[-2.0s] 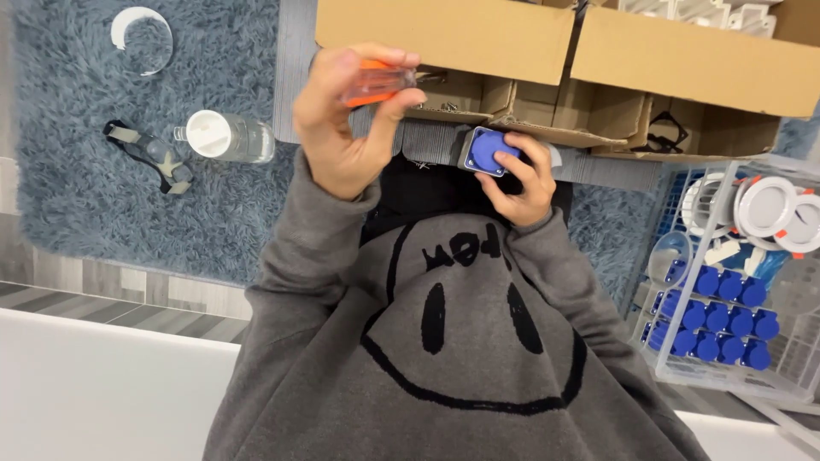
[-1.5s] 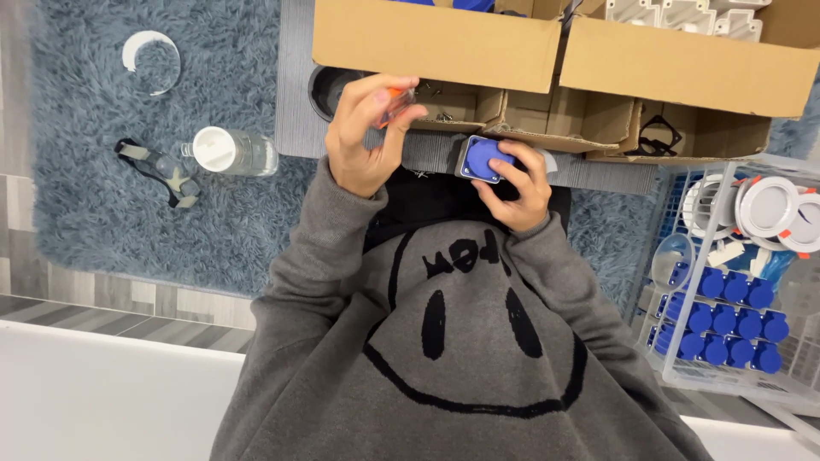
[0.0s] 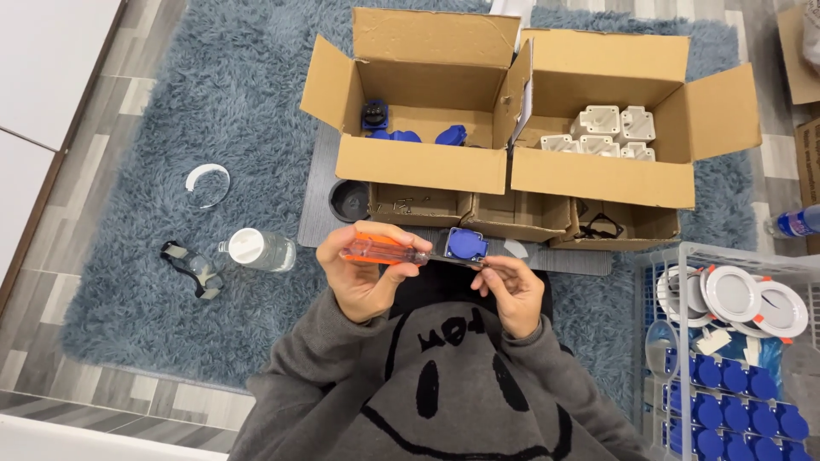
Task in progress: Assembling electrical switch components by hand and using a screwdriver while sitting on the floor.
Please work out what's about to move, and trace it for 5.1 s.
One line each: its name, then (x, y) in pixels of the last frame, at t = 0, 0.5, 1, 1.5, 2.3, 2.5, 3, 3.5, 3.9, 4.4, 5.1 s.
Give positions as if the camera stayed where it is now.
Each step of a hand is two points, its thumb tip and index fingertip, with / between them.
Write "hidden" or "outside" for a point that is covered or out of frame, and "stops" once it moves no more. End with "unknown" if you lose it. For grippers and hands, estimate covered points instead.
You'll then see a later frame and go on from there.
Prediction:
orange-handled screwdriver: (404, 255) (409, 254) (409, 243) (394, 244) (371, 222) (374, 222) (407, 213) (447, 215) (450, 215) (438, 213) (448, 218)
left hand: (414, 267)/(352, 221) (417, 266)/(353, 220) (417, 253)/(353, 200) (406, 259)/(333, 208) (394, 236)/(317, 191) (399, 234)/(331, 184) (435, 230)/(396, 181) (460, 240)/(457, 189) (450, 216)/(468, 195) (447, 213)/(460, 185) (444, 217)/(468, 190)
right hand: (487, 271)/(487, 259) (496, 267)/(501, 265) (491, 271)/(500, 271) (483, 268)/(490, 255) (445, 258)/(447, 254) (446, 260)/(451, 260) (453, 266)/(461, 272) (454, 268)/(462, 273) (451, 264)/(458, 267) stops

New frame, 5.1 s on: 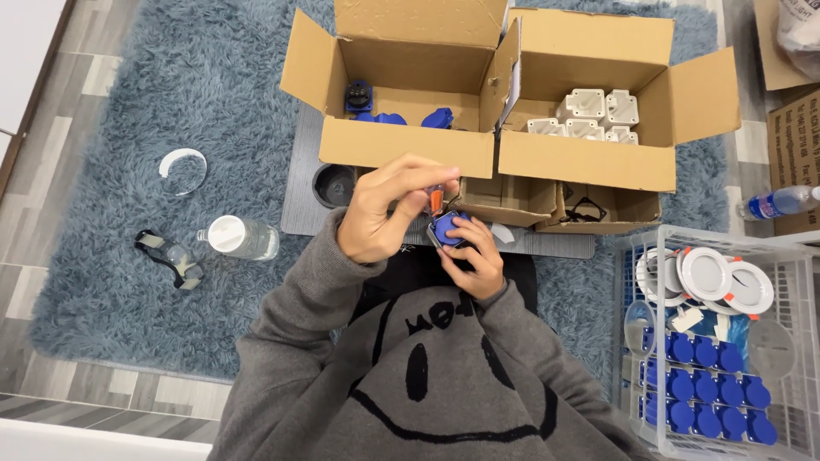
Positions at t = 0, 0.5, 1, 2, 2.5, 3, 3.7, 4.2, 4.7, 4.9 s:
left hand: (433, 200)/(458, 172) (431, 194)/(463, 173) (436, 199)/(463, 177) (452, 209)/(459, 176) (449, 215)/(460, 178) (439, 204)/(458, 171) (447, 204)/(455, 170) (449, 211)/(453, 169) (441, 208)/(454, 170) (441, 201)/(452, 169)

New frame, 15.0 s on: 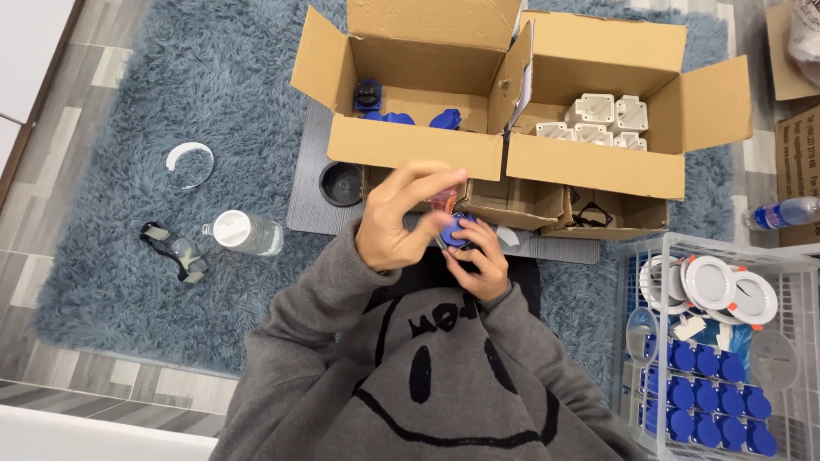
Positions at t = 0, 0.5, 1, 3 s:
orange-handled screwdriver: (445, 201) (445, 204) (447, 205) (474, 295)
left hand: (454, 212)/(464, 172) (458, 217)/(463, 173) (458, 216)/(462, 170) (509, 310)/(518, 300)

